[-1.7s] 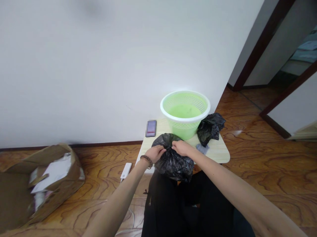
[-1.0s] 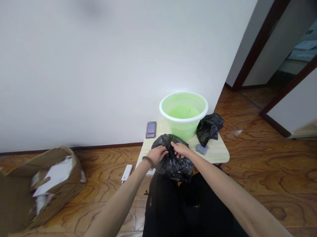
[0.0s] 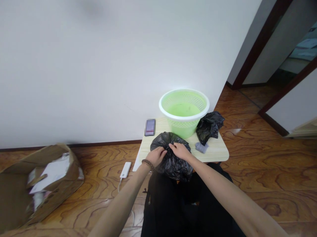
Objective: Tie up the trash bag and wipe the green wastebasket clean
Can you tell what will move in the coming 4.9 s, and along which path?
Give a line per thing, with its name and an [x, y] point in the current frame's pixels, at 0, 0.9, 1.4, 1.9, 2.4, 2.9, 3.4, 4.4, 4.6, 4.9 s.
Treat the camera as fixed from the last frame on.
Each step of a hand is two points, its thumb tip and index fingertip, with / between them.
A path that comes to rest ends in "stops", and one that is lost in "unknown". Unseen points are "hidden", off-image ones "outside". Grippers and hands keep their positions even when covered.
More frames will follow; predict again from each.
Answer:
filled black trash bag: [171, 157] [170, 158] [171, 152] [168, 148] [168, 146] [164, 146] [161, 142] [161, 143] [164, 144] [166, 146]
left hand: [166, 151]/[164, 155] [166, 151]/[164, 155] [167, 150]/[169, 143] [165, 150]/[165, 140] [165, 149]/[165, 141] [162, 150]/[159, 138] [160, 147]/[159, 138] [159, 146]/[156, 138] [159, 145]/[155, 135] [168, 121]/[166, 124]
right hand: [170, 144]/[173, 151] [171, 140]/[171, 145] [168, 167]/[176, 149] [171, 160]/[173, 145] [171, 159]/[173, 145] [169, 158]/[167, 142] [165, 154]/[164, 140] [164, 152]/[163, 139] [176, 143]/[175, 136] [198, 150]/[197, 144]

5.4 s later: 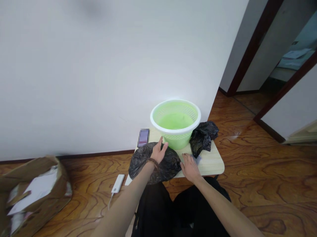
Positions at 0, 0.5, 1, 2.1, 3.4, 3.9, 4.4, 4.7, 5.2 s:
filled black trash bag: [155, 164] [149, 158] hidden hidden hidden hidden hidden hidden hidden
green wastebasket with white rim: [175, 123] [175, 123] [175, 121] [166, 151] [172, 157] [169, 153] [164, 152] [164, 151] [167, 151]
small gray-blue cloth: [198, 160] [198, 160] [192, 159] [217, 147] [181, 189] [178, 189] [174, 194] [182, 185] [172, 200]
left hand: [166, 144]/[162, 137] [166, 160]/[164, 150] [161, 125]/[166, 134] [158, 220]/[150, 197] outside/[156, 210] outside/[155, 210] outside/[153, 212] outside/[143, 210] outside/[148, 211]
right hand: [183, 163]/[183, 154] [165, 168]/[170, 154] [191, 165]/[192, 159] [225, 175]/[223, 164] [184, 216]/[185, 218] [181, 232]/[180, 230] outside/[173, 234] [192, 226]/[184, 221] outside

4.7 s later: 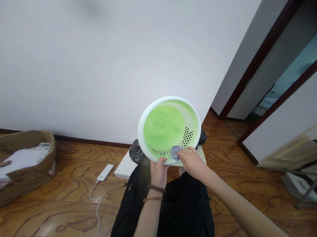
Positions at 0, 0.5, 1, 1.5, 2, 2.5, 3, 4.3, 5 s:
small gray-blue cloth: [176, 153] [169, 155] [171, 153] [176, 153] [179, 145] [173, 155] [171, 155] [174, 154] [170, 156]
right hand: [182, 156]/[177, 157] [174, 160]/[168, 159] [173, 153]/[174, 141] [178, 144]/[176, 140] [182, 137]/[181, 135] [174, 150]/[174, 143] [177, 161]/[173, 161] [177, 164]/[173, 155] [179, 164]/[170, 159]

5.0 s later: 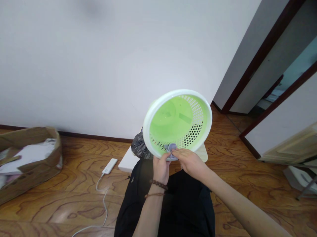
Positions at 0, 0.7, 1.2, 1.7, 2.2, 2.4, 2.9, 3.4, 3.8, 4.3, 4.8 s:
small gray-blue cloth: [171, 150] [181, 144] [181, 145] [176, 146] [176, 146] [175, 147] [176, 147] [174, 147] [179, 147] [184, 146] [177, 147]
left hand: [171, 152]/[164, 141] [167, 152]/[159, 142] [167, 152]/[159, 141] [167, 153]/[159, 141] [168, 153]/[160, 141] [168, 153]/[160, 141] [168, 153]/[159, 142] [168, 154]/[160, 142] [168, 152]/[160, 141] [164, 150]/[159, 141] [169, 151]/[164, 141]
right hand: [181, 158]/[171, 153] [189, 152]/[183, 146] [188, 152]/[183, 146] [183, 158]/[176, 148] [181, 158]/[175, 148] [180, 159]/[174, 149] [180, 159]/[174, 149] [178, 160]/[172, 149] [183, 158]/[176, 150] [189, 156]/[181, 151] [175, 163]/[171, 150]

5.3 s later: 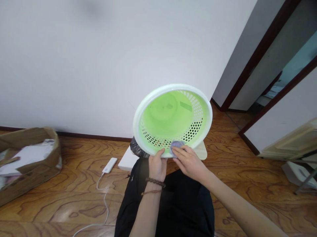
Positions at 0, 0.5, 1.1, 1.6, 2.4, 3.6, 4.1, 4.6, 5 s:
green wastebasket with white rim: [172, 120] [170, 118] [172, 130] [175, 136] [178, 140] [171, 130] [165, 134] stops
small gray-blue cloth: [177, 146] [185, 140] [185, 146] [185, 150] [192, 151] [181, 142] [177, 143] [175, 147] [165, 155]
left hand: [165, 148]/[160, 140] [170, 152]/[165, 140] [171, 159]/[169, 149] [174, 160]/[173, 154] [170, 158]/[168, 157] [159, 156]/[154, 150] [157, 161]/[153, 152] [159, 161]/[155, 151] [159, 162]/[157, 153]
right hand: [177, 160]/[172, 150] [188, 149]/[180, 144] [187, 156]/[182, 151] [186, 160]/[180, 155] [195, 160]/[188, 156] [178, 150]/[177, 143] [177, 149]/[175, 148] [180, 152]/[176, 149] [168, 159]/[164, 156]

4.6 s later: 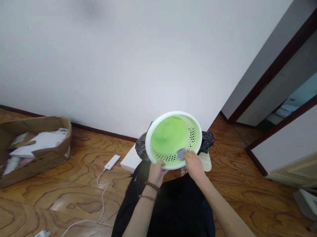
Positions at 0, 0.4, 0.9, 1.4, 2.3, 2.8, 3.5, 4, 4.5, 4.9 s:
small gray-blue cloth: [181, 153] [171, 160] [172, 162] [177, 161] [179, 159] [180, 161] stops
right hand: [186, 159]/[182, 156] [174, 164]/[170, 161] [172, 165]/[170, 163] [181, 163]/[178, 162] [183, 163]/[179, 161] [183, 164]/[180, 160] [182, 165]/[179, 162] stops

